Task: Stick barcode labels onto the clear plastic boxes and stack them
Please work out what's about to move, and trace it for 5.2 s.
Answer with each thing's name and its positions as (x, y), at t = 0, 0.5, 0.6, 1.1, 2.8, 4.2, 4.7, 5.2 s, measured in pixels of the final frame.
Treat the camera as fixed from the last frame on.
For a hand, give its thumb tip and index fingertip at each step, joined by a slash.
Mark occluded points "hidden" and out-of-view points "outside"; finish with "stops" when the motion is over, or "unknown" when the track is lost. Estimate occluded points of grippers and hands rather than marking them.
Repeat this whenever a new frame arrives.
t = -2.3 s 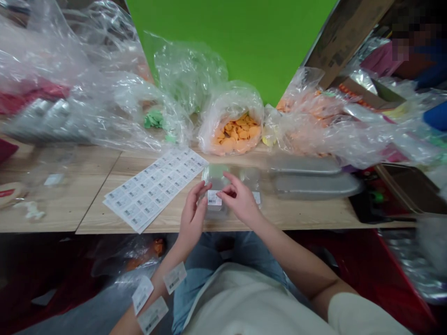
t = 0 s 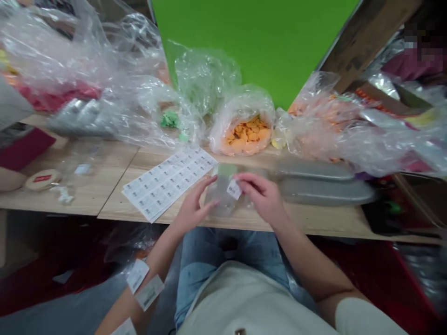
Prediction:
clear plastic box: hidden hidden hidden hidden (220, 190) (224, 185) (265, 185) (264, 186)
white barcode label: (234, 189) (222, 194) (221, 194) (221, 195) hidden (262, 195) hidden hidden
white barcode label: (137, 274) (150, 275) (152, 275) (154, 276) (214, 199) (223, 193) (265, 185) (259, 197)
white barcode label: (149, 292) (162, 293) (163, 292) (166, 293) (150, 287) hidden hidden hidden
left hand: (218, 199)/(218, 180) (213, 196)/(214, 181) (215, 196)/(215, 181) (220, 197)/(216, 180) (217, 196)/(219, 179) (198, 184)/(196, 175) (226, 189)/(232, 185) (212, 183)/(212, 175)
right hand: (237, 189)/(230, 181) (223, 189)/(219, 169) (223, 190)/(218, 170) (225, 192)/(218, 174) (220, 194)/(215, 195) (220, 208)/(219, 184) (293, 184)/(267, 172) (259, 206)/(256, 190)

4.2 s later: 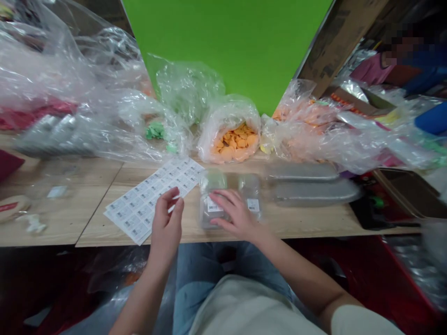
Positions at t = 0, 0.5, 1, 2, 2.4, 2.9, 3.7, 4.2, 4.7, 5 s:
clear plastic box: (213, 199) (255, 196) (255, 194) (252, 192) (252, 192) (252, 192) (252, 192) (252, 192) hidden hidden
clear plastic box: hidden (218, 206) (215, 200) (215, 200) (215, 200) (215, 200) (215, 200) (213, 198) (252, 196) (250, 193)
white barcode label: (214, 205) (256, 194) (252, 205) (254, 204) (254, 204) (254, 204) (254, 204) (254, 204) hidden hidden
white barcode label: hidden hidden hidden (142, 302) (156, 294) (218, 200) (215, 206) (212, 205) (253, 203) (254, 203)
white barcode label: hidden hidden hidden outside outside hidden hidden hidden hidden (143, 313)
left hand: (186, 200)/(184, 189) (215, 203)/(223, 197) (202, 196)/(202, 187) (189, 190)/(189, 181) (193, 184)/(194, 177) (197, 201)/(201, 190) (210, 207)/(209, 195) (189, 201)/(189, 193) (211, 189)/(211, 182) (193, 166)/(192, 162)
right hand: (211, 223)/(208, 197) (282, 192)/(256, 181) (252, 214)/(248, 198) (190, 244)/(186, 246) (163, 286)/(159, 277) (221, 200)/(220, 188) (218, 200)/(215, 185) (209, 220)/(209, 194) (248, 215)/(247, 194) (226, 226)/(220, 213)

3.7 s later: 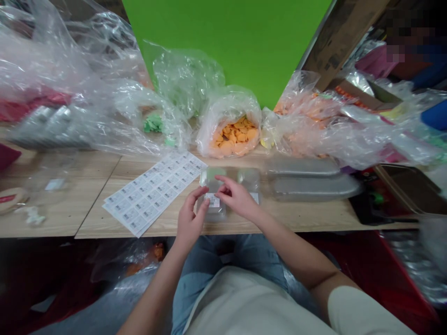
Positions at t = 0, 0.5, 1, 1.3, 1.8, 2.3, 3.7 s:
clear plastic box: (213, 194) (211, 193) (250, 191) (248, 188) stops
white barcode label: (212, 200) (210, 200) (251, 198) stops
white barcode label: hidden hidden hidden (143, 299) (148, 292) (212, 211) (212, 200)
left hand: (208, 202)/(207, 189) (186, 196)/(186, 188) (208, 183)/(209, 176) (191, 160)/(189, 156) (186, 172)/(186, 168) (211, 214)/(202, 194) (215, 218)/(204, 193)
right hand: (216, 195)/(213, 179) (206, 214)/(207, 189) (246, 210)/(245, 189) (223, 220)/(217, 207) (155, 282)/(156, 285) (217, 206)/(217, 182) (217, 194)/(220, 181)

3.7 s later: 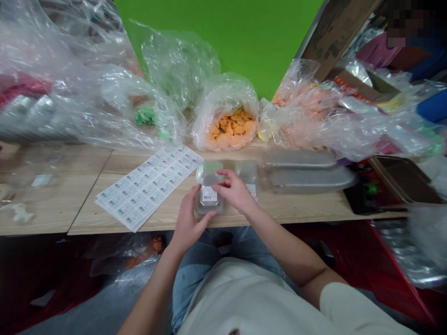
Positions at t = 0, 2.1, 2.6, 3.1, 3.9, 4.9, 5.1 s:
clear plastic box: (210, 188) (248, 183) stops
white barcode label: (209, 194) (252, 191) stops
sheet of barcode labels: (148, 186) (148, 186) (142, 193) (141, 194) (137, 199) (141, 196) (142, 196)
right hand: (214, 187)/(216, 175) (182, 241)/(163, 239) (138, 237)/(129, 232) (140, 220)/(136, 223) (141, 247)/(136, 242) (154, 236)/(152, 241) (154, 235)/(154, 239)

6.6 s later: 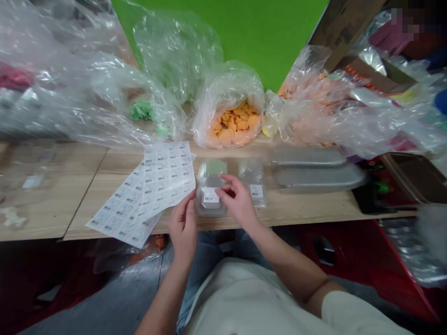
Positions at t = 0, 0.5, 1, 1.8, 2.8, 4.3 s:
clear plastic box: (212, 188) (212, 188) (213, 188) (213, 188) (254, 182) (253, 181)
white barcode label: (211, 195) (212, 196) (211, 197) (217, 189) hidden (256, 192)
sheet of barcode labels: (166, 180) (168, 177) (168, 177) (168, 177) (168, 177) (145, 208)
left hand: (194, 205)/(194, 194) (204, 203)/(198, 191) (205, 202)/(198, 191) (200, 206)/(193, 193) (193, 206)/(188, 202) (134, 260)/(113, 247)
right hand: (218, 190)/(219, 178) (218, 192)/(218, 177) (220, 199)/(223, 176) (212, 203)/(214, 183) (245, 205)/(239, 191) (145, 220)/(139, 220)

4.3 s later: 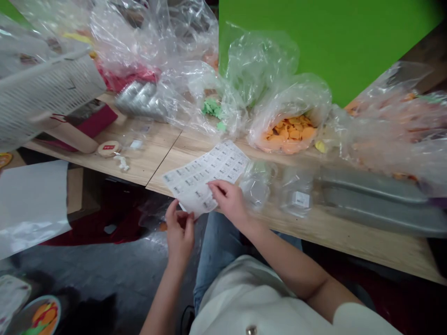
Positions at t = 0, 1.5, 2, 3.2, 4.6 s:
clear plastic box: (257, 185) (257, 185) (257, 185) (316, 188) (296, 191)
white barcode label: hidden (311, 187) (264, 186) (334, 188) (300, 199)
sheet of barcode labels: (210, 180) (226, 172) (226, 170) (206, 172) (208, 182)
left hand: (194, 216)/(182, 201) (250, 176)/(246, 172) (246, 189)/(250, 180) (206, 200)/(185, 199) unknown
right hand: (213, 188)/(206, 187) (304, 187)/(299, 180) (262, 186)/(267, 170) (314, 201)/(319, 178) (186, 219)/(180, 206)

